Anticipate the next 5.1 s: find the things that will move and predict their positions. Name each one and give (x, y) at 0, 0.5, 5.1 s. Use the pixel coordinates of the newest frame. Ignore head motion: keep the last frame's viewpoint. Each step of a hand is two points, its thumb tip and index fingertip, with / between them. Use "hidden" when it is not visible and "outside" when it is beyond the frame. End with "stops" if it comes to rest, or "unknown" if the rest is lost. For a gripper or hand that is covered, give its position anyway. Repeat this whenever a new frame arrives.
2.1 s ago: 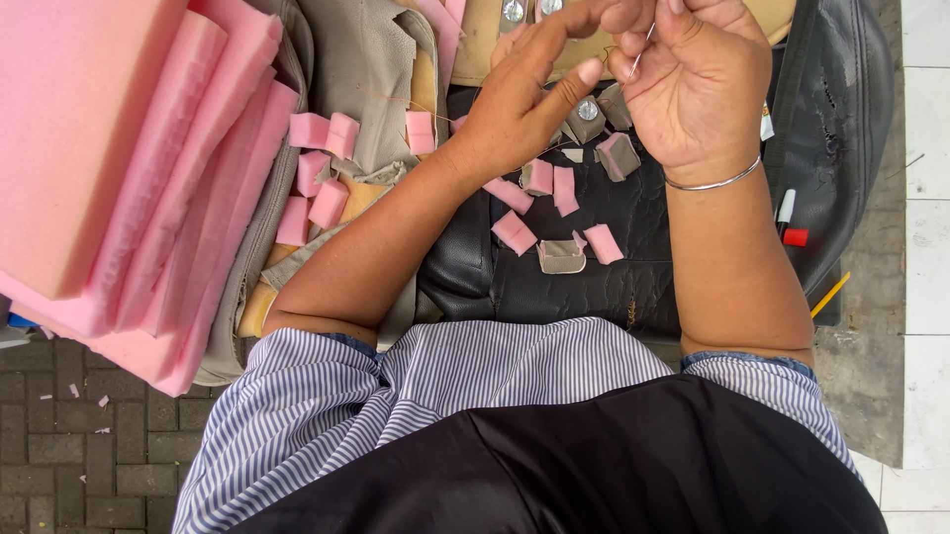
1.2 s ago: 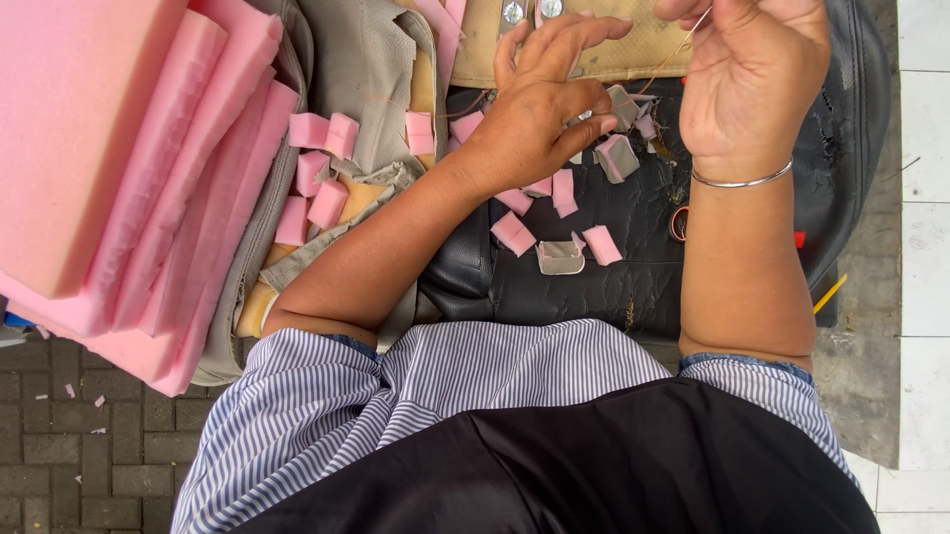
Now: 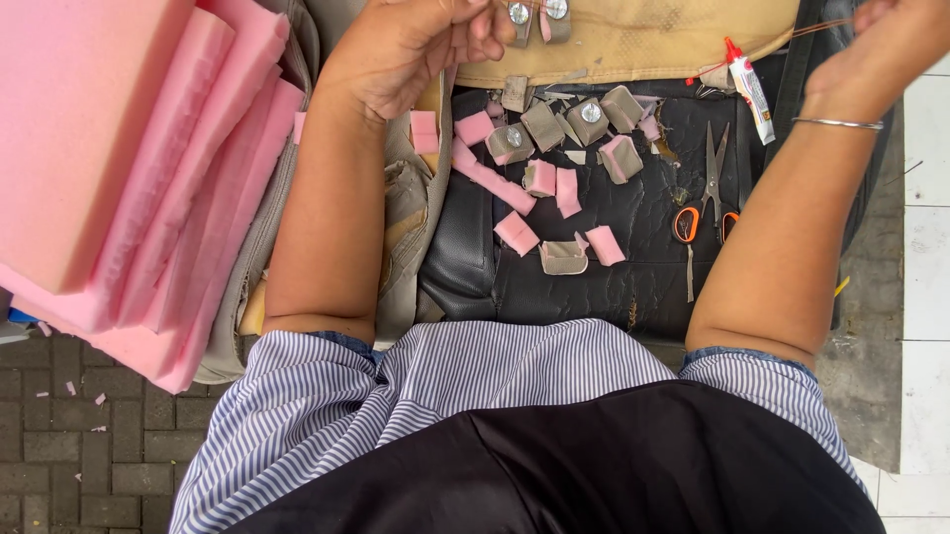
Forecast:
sewing needle with brown thread: (834, 24) (589, 23) hidden
left hand: outside/(476, 39) (545, 39)/(552, 59) (579, 65)/outside
right hand: outside/(919, 23) (559, 53)/(564, 57) unknown

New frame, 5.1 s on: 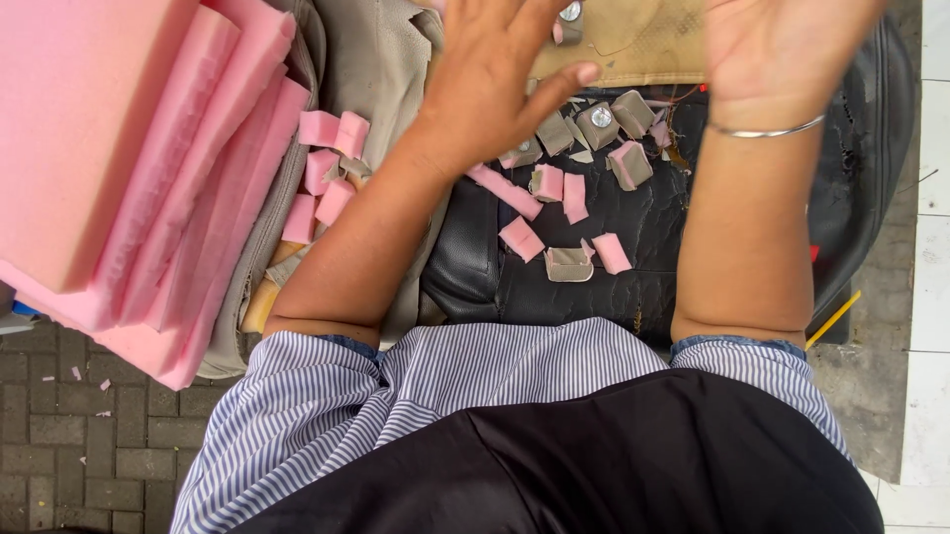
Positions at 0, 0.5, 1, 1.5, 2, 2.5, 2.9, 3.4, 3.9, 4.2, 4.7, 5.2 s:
sewing needle with brown thread: hidden (639, 34) hidden hidden hidden hidden (612, 26) (596, 59) (596, 51) (590, 59) (584, 68) (579, 70)
grey fabric-covered foam piece with crystal button: (520, 153) (520, 153) (520, 153) (520, 153) (520, 153) (520, 153) (524, 143) (543, 89) (579, 28) (568, 41) (561, 32) (577, 41)
left hand: (593, 73)/(569, 2) (601, 75)/(618, 99) outside/(486, 24) (535, 29)/(543, 58) (520, 21)/(529, 47) (515, 172)/(512, 111) (510, 146)/(525, 114) (531, 113)/(549, 67) (560, 63)/(567, 6) (558, 44)/(565, 6) (557, 43)/outside (573, 37)/outside

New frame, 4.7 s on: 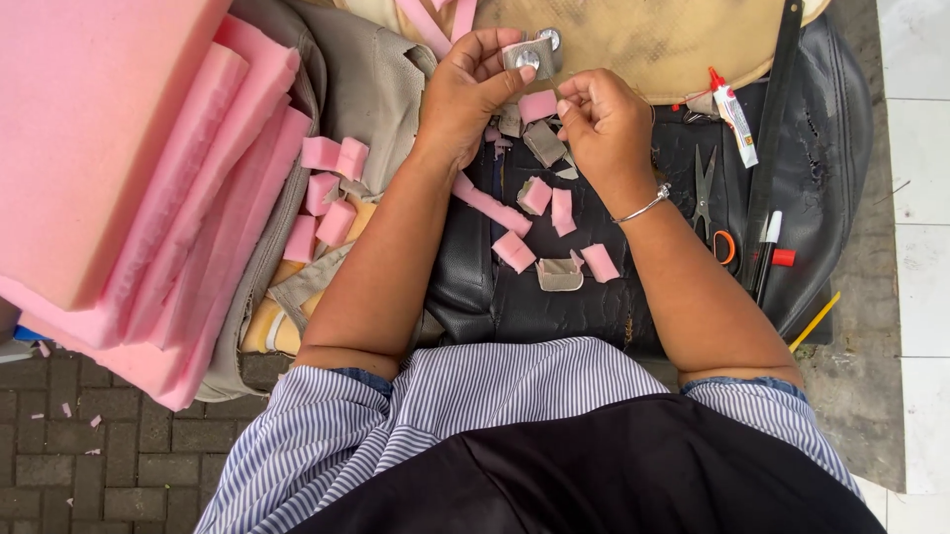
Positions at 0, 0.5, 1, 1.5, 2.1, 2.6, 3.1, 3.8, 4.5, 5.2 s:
sewing needle with brown thread: (558, 93) (554, 95) (549, 95) (552, 82) (571, 92) (585, 82) (587, 84) (588, 87) hidden hidden
grey fabric-covered foam piece with crystal button: (528, 59) (542, 66) (538, 58) (535, 54) (555, 65) (572, 67) (549, 61) (568, 79) (564, 63) (559, 70)
left hand: (532, 72)/(518, 35) (546, 66)/(544, 27) (534, 63)/(527, 31) (521, 50)/(522, 29) (558, 94)/(558, 36) (568, 99)/(568, 42) (539, 85)/(544, 39) (549, 104)/(561, 40) (549, 74)/(552, 38) (542, 63)/(553, 39)
right hand: (567, 99)/(565, 92) (559, 110)/(559, 104) (560, 108)/(559, 103) (567, 105)/(570, 112) (580, 85)/(584, 90) (593, 78)/(597, 79) (600, 80)/(599, 84) (590, 91)/(604, 74) (569, 96)/(570, 61) (569, 96)/(570, 59)

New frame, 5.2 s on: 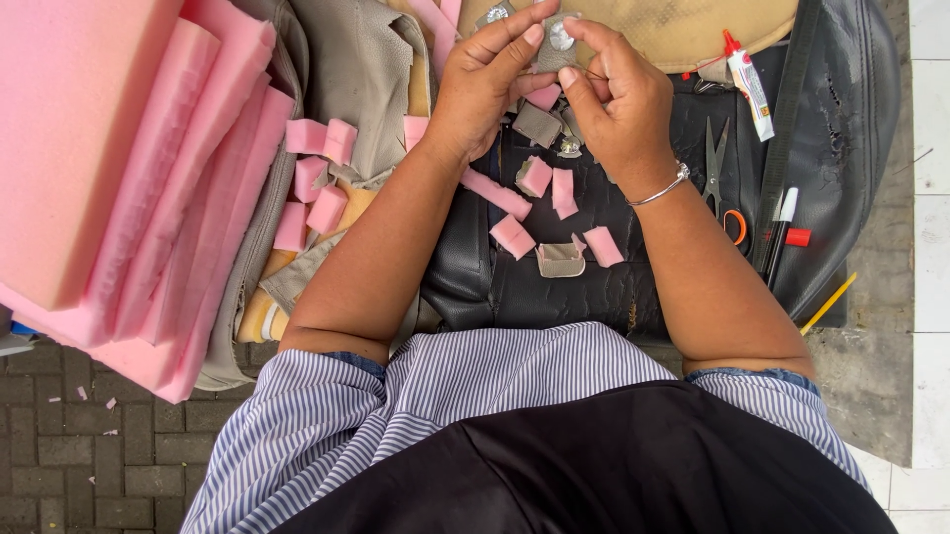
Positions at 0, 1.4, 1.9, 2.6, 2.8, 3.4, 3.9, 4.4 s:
sewing needle with brown thread: hidden (550, 66) (548, 69) (551, 50) (546, 51) (546, 54) (537, 32) (534, 31)
grey fabric-covered foam piece with crystal button: (554, 43) (526, 48) (526, 54) (529, 38) (527, 25) (539, 31) (522, 18) (519, 22)
left hand: (539, 33)/(551, 5) (516, 16)/(528, 21) (517, 19)/(531, 21) (518, 18)/(526, 4) (518, 20)/outside (537, 31)/(523, 2) (517, 11)/outside (517, 12)/outside
right hand: (569, 68)/(569, 27) (568, 72)/(556, 62) (568, 82)/(554, 68) (572, 72)/(564, 59) (557, 74)/(563, 67) (545, 66)/(560, 71) (552, 65)/(559, 56) (547, 64)/(556, 57)

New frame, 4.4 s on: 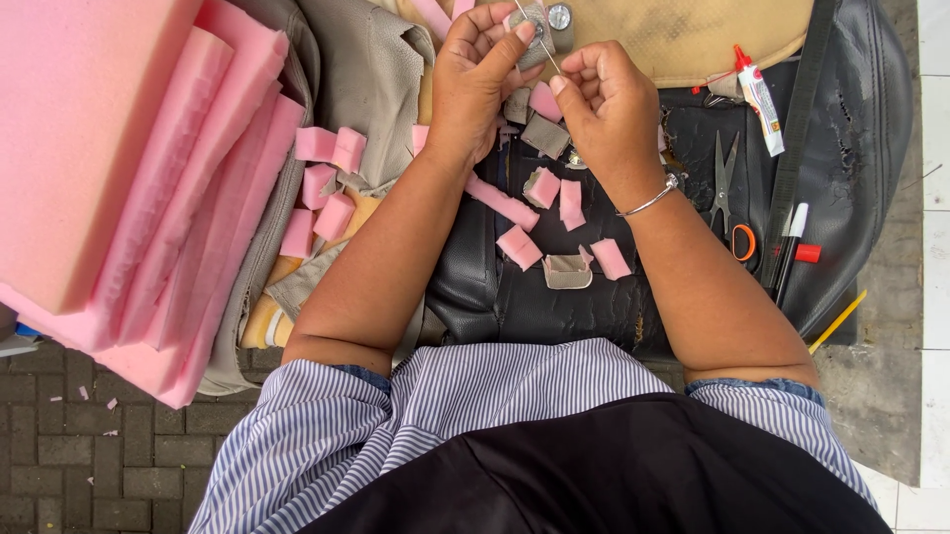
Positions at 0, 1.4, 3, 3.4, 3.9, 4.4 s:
sewing needle with brown thread: (543, 46) (585, 70) hidden (575, 65) (700, 20) (675, 18)
grey fabric-covered foam piece with crystal button: (528, 37) (569, 97) (548, 93) (546, 83) (551, 83) (540, 79)
left hand: (526, 28)/(514, 11) (580, 107)/(579, 73) (555, 99)/(557, 71) (554, 88)/(555, 57) (561, 94)/(565, 65) (548, 79)/(552, 53)
right hand: (556, 78)/(565, 72) (589, 69)/(597, 64) (762, 16)/(779, 25) (567, 95)/(581, 88) (706, 12)/(762, 46) unknown

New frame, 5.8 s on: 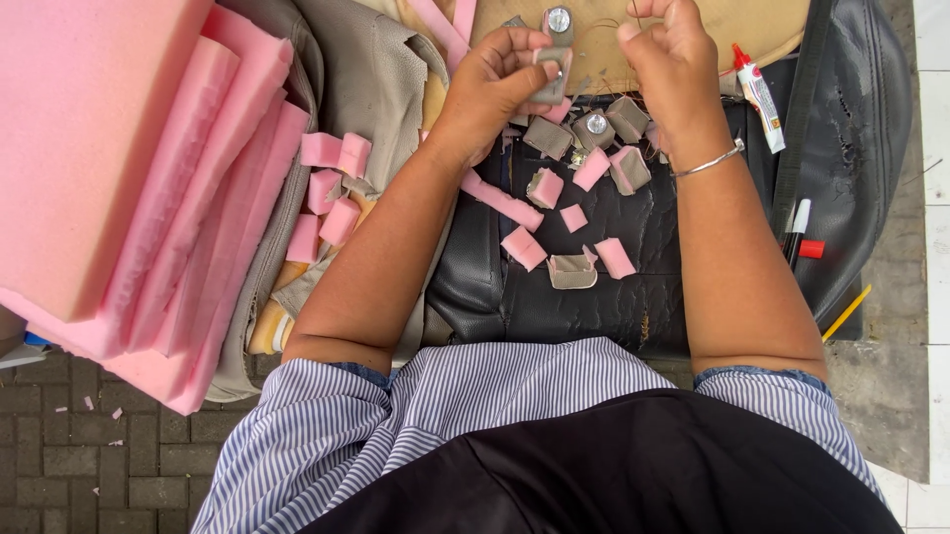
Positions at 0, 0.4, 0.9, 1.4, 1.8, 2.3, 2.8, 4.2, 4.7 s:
sewing needle with brown thread: (635, 15) (556, 70) (556, 68) (554, 74) (549, 71) (549, 64) (548, 62) (550, 64) (544, 73)
grey fabric-covered foam piece with crystal button: (549, 74) (531, 48) (536, 50) (535, 47) (536, 46) (541, 50) stops
left hand: (554, 71)/(547, 47) (510, 16)/(511, 31) (529, 35)/(518, 33) (534, 39)/(517, 15) (533, 43)/(524, 16) (520, 27)/(527, 26) (521, 29)/(523, 32) (539, 49)/(530, 27) (539, 44)/(542, 25)
right hand: (626, 42)/(628, 24) (583, 97)/(571, 84) (577, 86)/(570, 79) (553, 89)/(558, 96) (551, 89)/(559, 98) (558, 90)/(556, 97) (559, 91)/(563, 98) (556, 84)/(561, 96) (547, 87)/(553, 100)

